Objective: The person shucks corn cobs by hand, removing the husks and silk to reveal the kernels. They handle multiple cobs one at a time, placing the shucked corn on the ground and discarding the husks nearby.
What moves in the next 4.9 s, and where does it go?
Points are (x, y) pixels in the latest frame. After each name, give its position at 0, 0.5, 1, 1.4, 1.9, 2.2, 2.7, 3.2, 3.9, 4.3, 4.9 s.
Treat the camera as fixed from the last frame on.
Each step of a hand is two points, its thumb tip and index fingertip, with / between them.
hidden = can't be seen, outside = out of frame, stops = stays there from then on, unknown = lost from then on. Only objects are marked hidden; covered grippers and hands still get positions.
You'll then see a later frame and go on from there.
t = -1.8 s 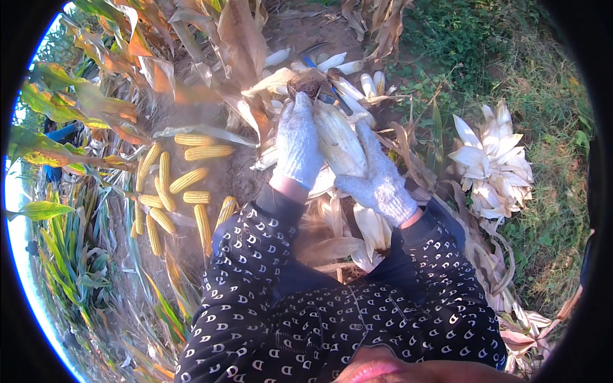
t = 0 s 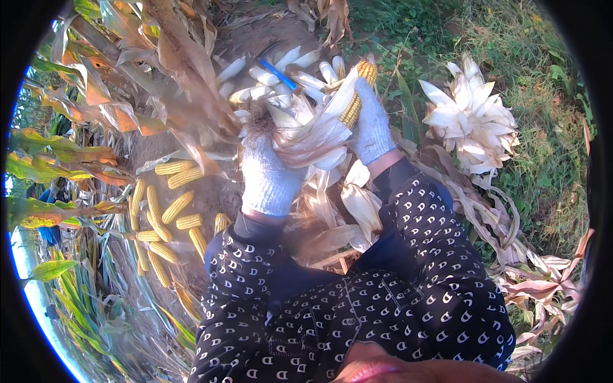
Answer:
ear of corn: (352, 98) (360, 95) (302, 143) (306, 148) (298, 141) (311, 134) (339, 106) (364, 94) (356, 108) (354, 105) (359, 114)
left hand: (259, 111)/(283, 100) (255, 121)/(248, 109) (296, 113)/(296, 102) (273, 108)/(294, 105) (266, 109)/(279, 104) (238, 111)/(255, 104) (207, 109)/(231, 100) (253, 105)/(242, 89) (364, 168)/(353, 140) (354, 165)/(346, 142) (369, 184)/(368, 167)
right hand: (358, 81)/(343, 79) (347, 98)/(356, 79) (313, 159)/(296, 123) (322, 150)/(298, 138) (309, 160)/(296, 125) (300, 142)/(302, 119) (352, 89)/(338, 87) (352, 94)/(365, 68) (374, 81)/(354, 70) (331, 111)/(338, 84) (374, 80)/(356, 81)

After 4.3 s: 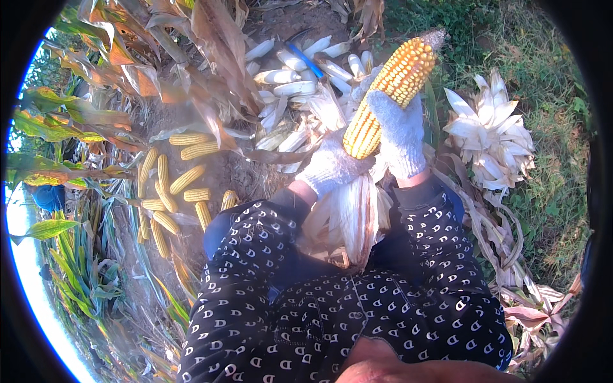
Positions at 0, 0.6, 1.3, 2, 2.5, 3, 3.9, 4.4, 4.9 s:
ear of corn: (391, 97) (387, 108) (281, 168) hidden hidden hidden (166, 198) stops
ear of corn: hidden hidden hidden (294, 158) (289, 152) (291, 142) (293, 120) (314, 123) (310, 120)
left hand: (373, 159)/(369, 136) (386, 180)/(388, 164) (383, 174)/(381, 159) (159, 107)/(172, 101) (174, 102)/(191, 83) (185, 95)/(202, 84) (238, 74)/(255, 64) (268, 75)/(281, 66) (279, 94)/(279, 82)
right hand: (361, 101)/(371, 76) (405, 79)/(387, 77) (294, 165)/(291, 168) (297, 149)/(297, 149) (281, 154)/(282, 154) (290, 138)/(289, 141) (317, 161)/(310, 139) (339, 149)/(316, 151) (336, 142)/(318, 128)

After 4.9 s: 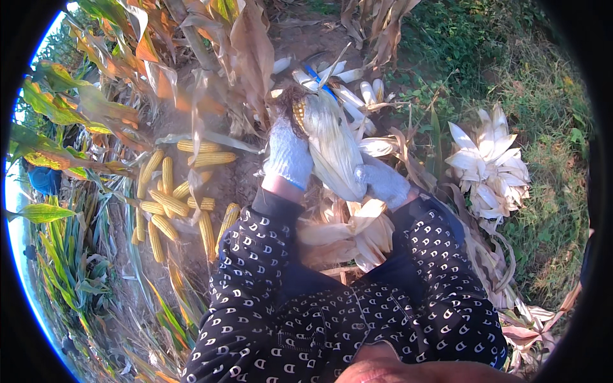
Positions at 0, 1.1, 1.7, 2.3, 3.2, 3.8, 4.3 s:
ear of corn: (330, 144) (412, 122) (358, 144) (356, 128) (402, 115) (393, 109) (327, 123)
left hand: (302, 114)/(302, 102) (345, 149)/(342, 130) (352, 126)/(344, 114) (295, 108)/(307, 100) (368, 139)/(345, 96) (382, 176)/(374, 157) (372, 209)/(371, 188)
right hand: (354, 167)/(335, 151) (428, 101)/(408, 92) (348, 166)/(346, 135) (356, 142)/(359, 123) (389, 117)/(398, 100) (376, 123)/(385, 99) (324, 160)/(339, 120)

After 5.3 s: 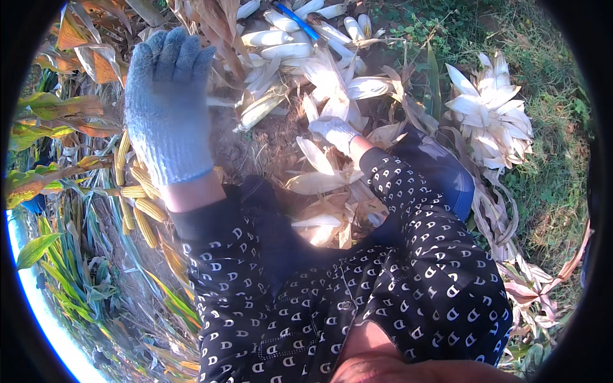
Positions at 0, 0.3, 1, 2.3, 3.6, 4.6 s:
ear of corn: (253, 124) (237, 143) stops
ear of corn: (330, 103) (326, 101) (355, 88) (326, 74) (350, 81) (410, 56)
left hand: (135, 62)/(157, 43) (170, 44)/(198, 25) (189, 43)/(221, 26) (281, 31)/(298, 28) (297, 45)/(296, 44) (363, 110)/(363, 96)
right hand: (313, 125)/(311, 129) (310, 114)/(312, 112) (341, 109)/(342, 104) (336, 133)/(332, 97) (329, 93)/(339, 65) (426, 38)/(415, 28)

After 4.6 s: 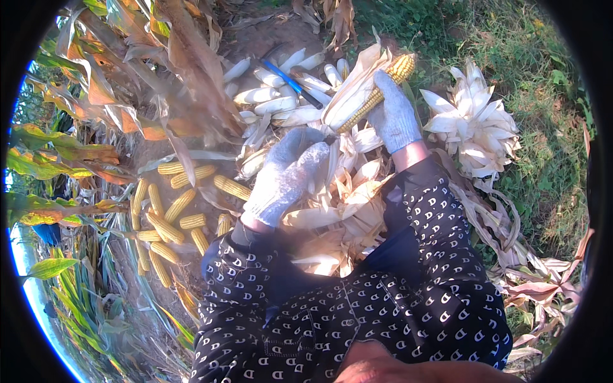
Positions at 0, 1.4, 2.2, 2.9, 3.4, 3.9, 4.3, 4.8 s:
ear of corn: (372, 92) (336, 97) (364, 94) (362, 91) (354, 94) (364, 107) (368, 107) (359, 109)
left hand: (323, 149)/(325, 138) (237, 103)/(253, 116) (347, 146)/(322, 108) (369, 158)/(352, 133) (354, 166)/(347, 145) (353, 154)/(356, 149) (364, 152)/(344, 130) (368, 176)/(363, 175)
right hand: (378, 72)/(371, 65) (330, 110)/(322, 92) (361, 91)/(358, 76) (341, 101)/(350, 83) (309, 146)/(323, 103) (384, 79)/(368, 80) (378, 88)/(367, 89) (361, 88)/(347, 90)

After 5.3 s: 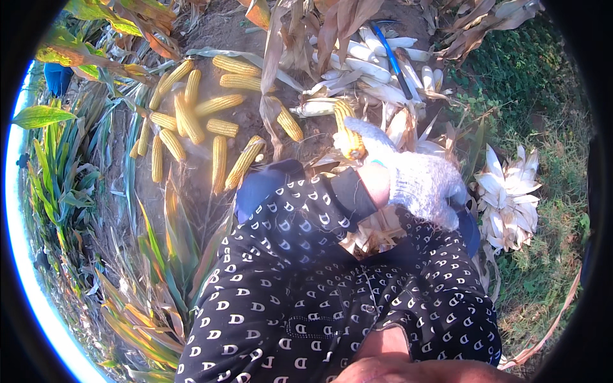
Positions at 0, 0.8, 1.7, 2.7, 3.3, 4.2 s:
ear of corn: (349, 130) (198, 34) stops
ear of corn: (316, 107) (323, 116) (344, 114) (411, 98) (408, 102) (432, 109)
left hand: (449, 228)/(453, 208) (426, 148)/(422, 132) (437, 146)/(431, 127) (416, 63)/(410, 47) (407, 85)/(410, 63) (392, 67)/(397, 67)
right hand: (347, 121)/(338, 125) (319, 126)/(325, 118) (361, 109)/(346, 108) (400, 138)/(400, 109) (405, 146)/(407, 115) (413, 113)/(425, 98)

